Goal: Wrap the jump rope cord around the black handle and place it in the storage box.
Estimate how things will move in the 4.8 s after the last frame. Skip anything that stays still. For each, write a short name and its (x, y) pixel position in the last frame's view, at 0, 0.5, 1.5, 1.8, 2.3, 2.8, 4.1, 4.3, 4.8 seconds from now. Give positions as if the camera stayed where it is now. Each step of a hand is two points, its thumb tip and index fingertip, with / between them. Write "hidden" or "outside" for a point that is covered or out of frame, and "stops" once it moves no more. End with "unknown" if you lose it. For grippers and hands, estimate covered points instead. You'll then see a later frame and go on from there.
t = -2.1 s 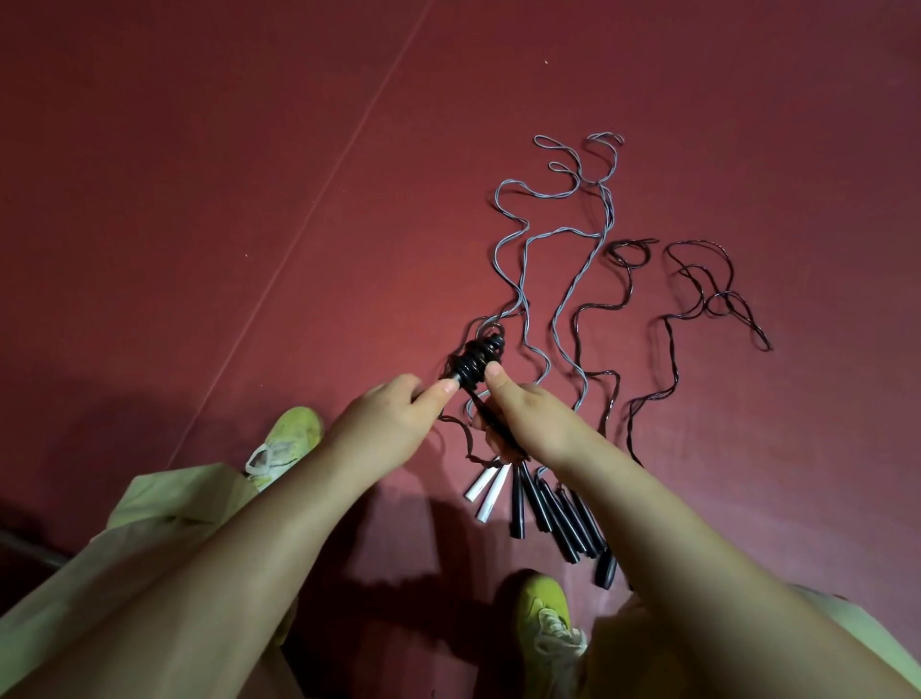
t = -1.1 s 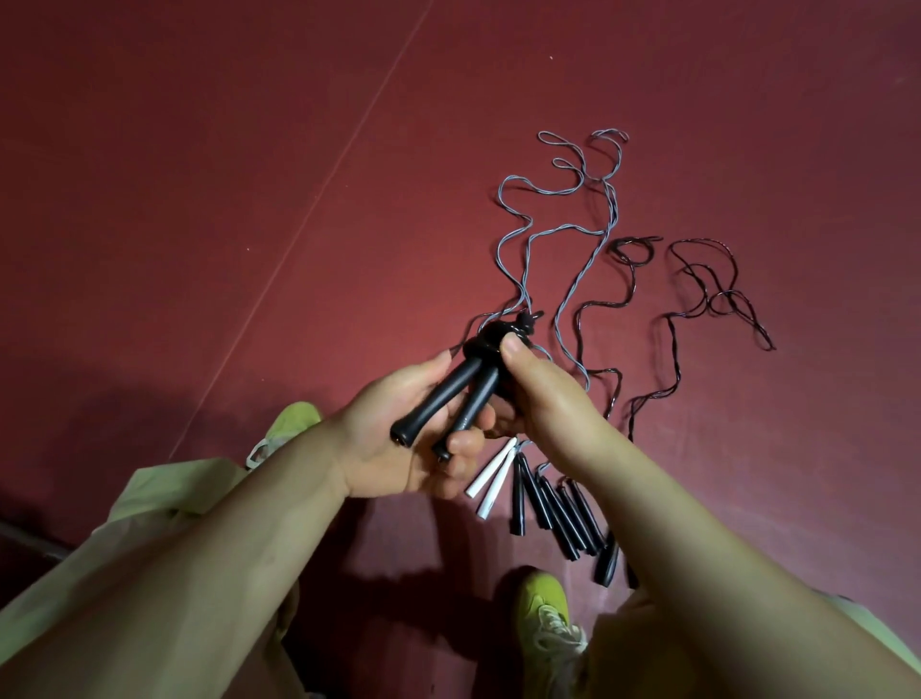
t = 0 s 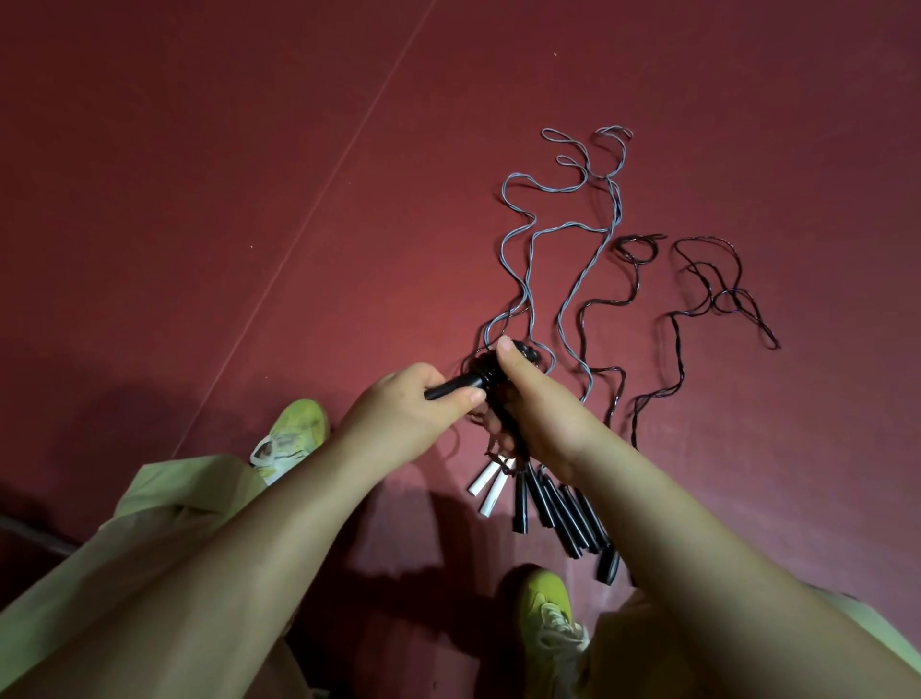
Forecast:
black jump rope with black handles: (486, 376) (502, 374) (481, 377) (481, 370) (508, 371) (508, 358) (496, 381) (512, 376) (522, 365)
left hand: (474, 383)/(441, 401) (503, 388)/(499, 420) (473, 360)/(479, 429) (477, 368)/(461, 424) (499, 390)/(490, 423) (473, 357)/(512, 426) (483, 394)/(449, 423) (490, 390)/(479, 419) (516, 389)/(555, 456)
right hand: (486, 333)/(472, 408) (506, 357)/(497, 381) (491, 347)/(482, 392) (491, 346)/(483, 387) (503, 340)/(490, 381) (514, 330)/(486, 366) (486, 341)/(485, 401) (506, 340)/(514, 386) (520, 364)/(493, 371)

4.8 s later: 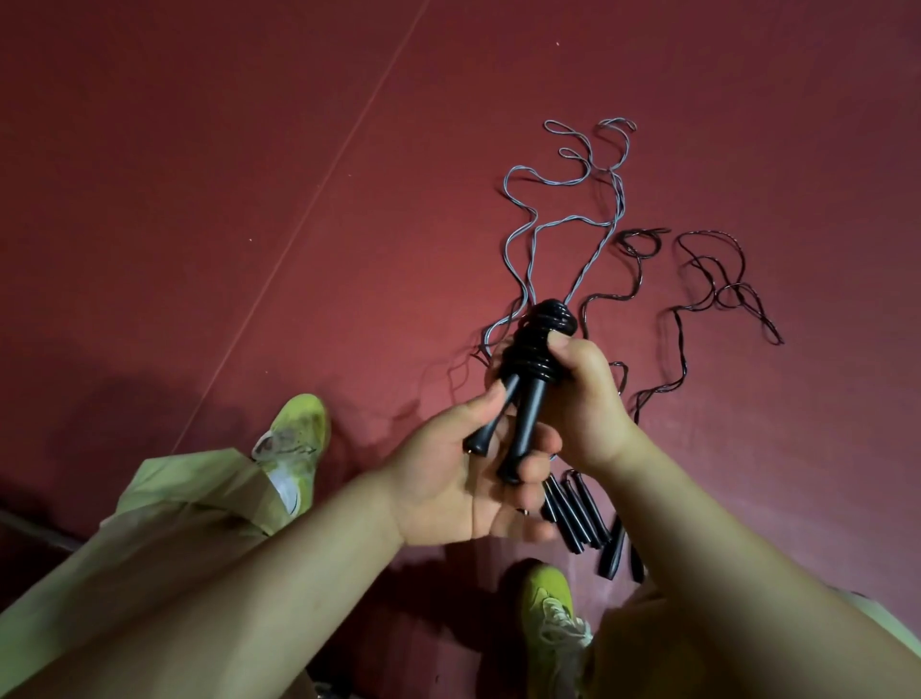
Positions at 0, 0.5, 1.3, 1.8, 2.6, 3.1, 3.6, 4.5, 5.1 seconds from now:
black jump rope with black handles: (530, 362) (503, 368) (491, 378) (488, 384) (516, 365) (492, 371) (491, 377) (514, 362) (484, 372)
left hand: (525, 386)/(564, 454) (471, 355)/(499, 431) (468, 366)/(474, 436) (470, 389)/(440, 418) (479, 349)/(542, 437) (477, 354)/(492, 432) (479, 374)/(447, 424) (507, 386)/(546, 425) (487, 406)/(479, 422)
right hand: (528, 360)/(500, 367) (501, 332)/(469, 393) (502, 349)/(507, 423) (492, 344)/(489, 424) (522, 360)/(495, 376) (499, 341)/(497, 406) (493, 341)/(481, 420) (518, 340)/(498, 387) (500, 350)/(503, 426)

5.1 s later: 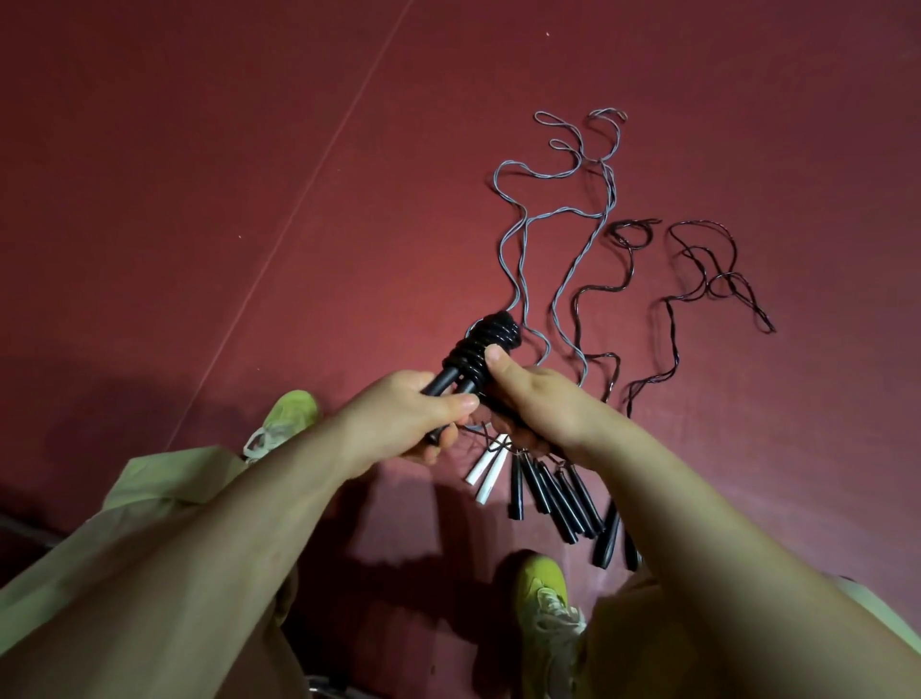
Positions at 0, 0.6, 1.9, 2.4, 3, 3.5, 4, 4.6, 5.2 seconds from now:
black jump rope with black handles: (469, 363) (476, 375) (490, 372) (494, 376) (498, 381) (501, 389) (496, 381) stops
left hand: (473, 398)/(465, 414) (462, 398)/(430, 405) (487, 400)/(461, 413) (506, 403)/(489, 416) (480, 358)/(497, 437) (495, 389)/(463, 427) (510, 398)/(488, 422) (480, 351)/(493, 439) (482, 366)/(473, 431)
right hand: (484, 341)/(488, 417) (475, 340)/(463, 418) (508, 355)/(522, 425) (500, 345)/(523, 404) (505, 352)/(528, 418) (503, 358)/(501, 432) (500, 365)/(504, 405) (499, 356)/(506, 419) (496, 367)/(517, 436)

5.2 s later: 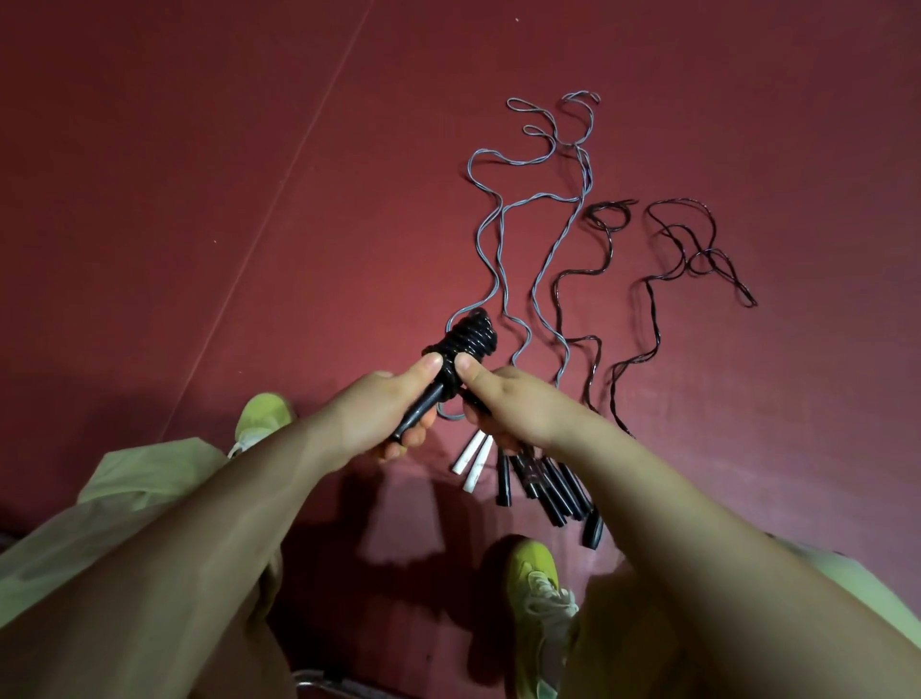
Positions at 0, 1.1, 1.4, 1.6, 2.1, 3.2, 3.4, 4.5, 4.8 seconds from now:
left hand: (439, 350)/(433, 415) (441, 345)/(470, 425) (447, 353)/(453, 415) (453, 363)/(448, 417) (451, 388)/(431, 416) (448, 350)/(446, 380) (443, 361)/(436, 392) (430, 324)/(454, 385) (425, 334)/(456, 422)
right hand: (453, 351)/(477, 417) (468, 341)/(449, 385) (453, 335)/(463, 411) (465, 344)/(475, 409) (462, 357)/(480, 421) (467, 323)/(452, 380) (469, 334)/(467, 393) (464, 330)/(473, 368) (450, 346)/(465, 389)

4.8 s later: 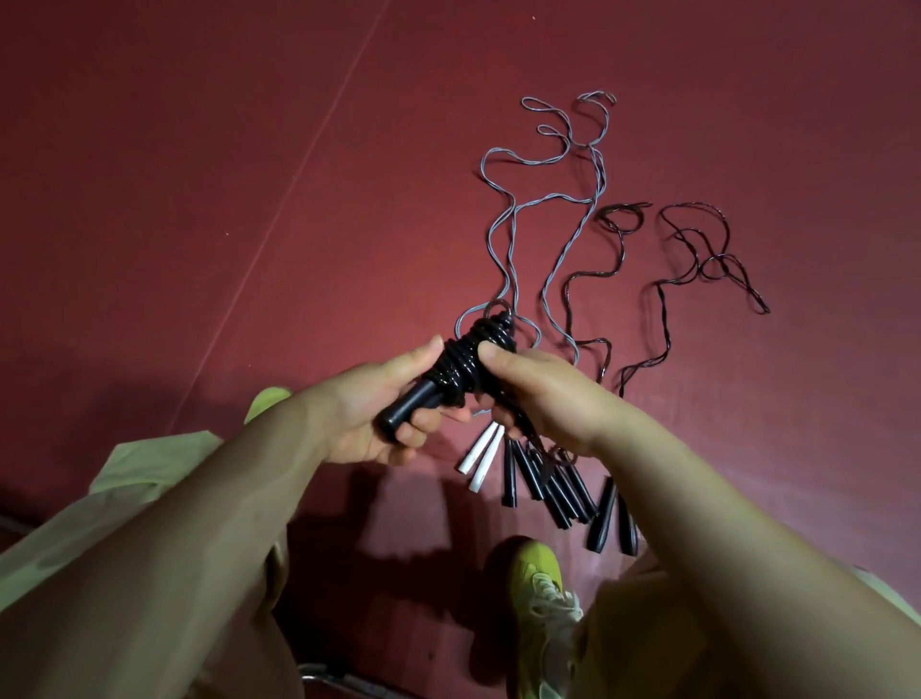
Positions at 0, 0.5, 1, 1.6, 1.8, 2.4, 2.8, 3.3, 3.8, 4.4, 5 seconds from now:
black jump rope with black handles: (458, 369) (459, 370) (449, 372) (455, 373) (457, 372) (451, 370) (456, 384) (457, 399) (446, 376) (450, 376) (457, 389)
left hand: (444, 334)/(470, 423) (450, 347)/(452, 397) (468, 388)/(431, 392) (444, 333)/(487, 398) (448, 335)/(489, 388) (454, 351)/(457, 369) (476, 361)/(487, 393) (464, 367)/(490, 413) (475, 372)/(451, 378) (473, 390)/(432, 377) (458, 349)/(487, 416)
right hand: (468, 347)/(481, 390) (474, 352)/(504, 403) (469, 347)/(476, 399) (473, 339)/(499, 378) (480, 341)/(485, 384) (472, 343)/(482, 391) (466, 347)/(494, 389) (469, 369)/(481, 399) (471, 355)/(507, 406) (467, 342)/(479, 416) (489, 353)/(500, 379)

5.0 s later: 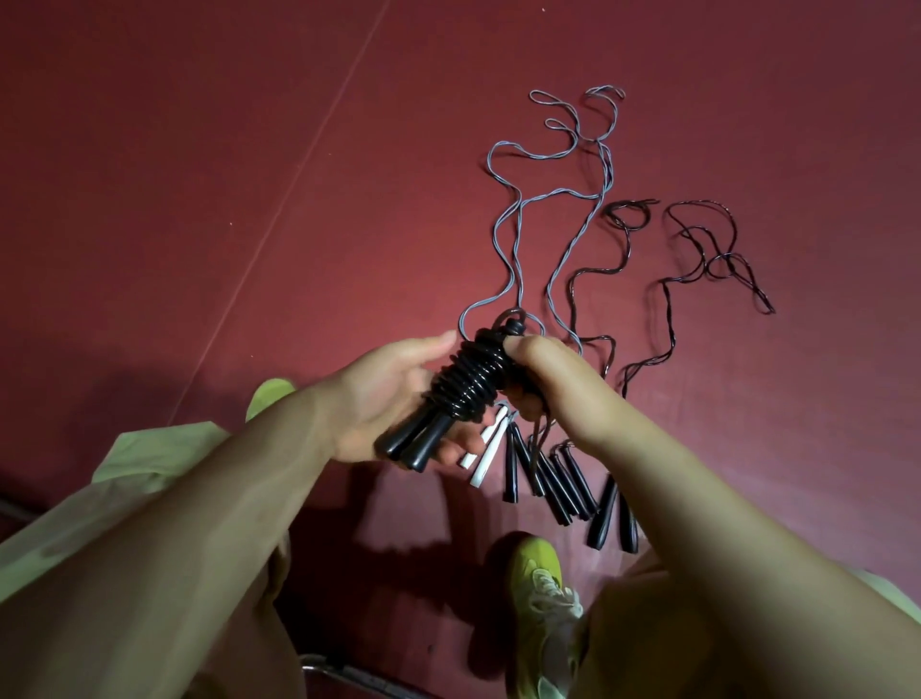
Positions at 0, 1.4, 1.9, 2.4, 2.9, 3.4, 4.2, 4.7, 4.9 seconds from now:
black jump rope with black handles: (465, 383) (467, 371) (467, 381) (465, 395) (445, 370) (414, 354) (448, 369) (445, 378) (453, 381)
left hand: (467, 342)/(495, 411) (461, 336)/(485, 372) (474, 360)/(492, 367) (479, 394)/(493, 376) (481, 383)/(477, 346) (438, 333)/(436, 336) (458, 352)/(476, 358) (472, 376)/(486, 345) (495, 393)/(482, 347)
right hand: (499, 347)/(509, 374) (495, 321)/(501, 362) (495, 329)/(501, 382) (486, 341)/(499, 391) (496, 355)/(475, 374) (494, 350)/(499, 347) (502, 324)/(502, 319) (511, 306)/(508, 291) (509, 306)/(504, 296)

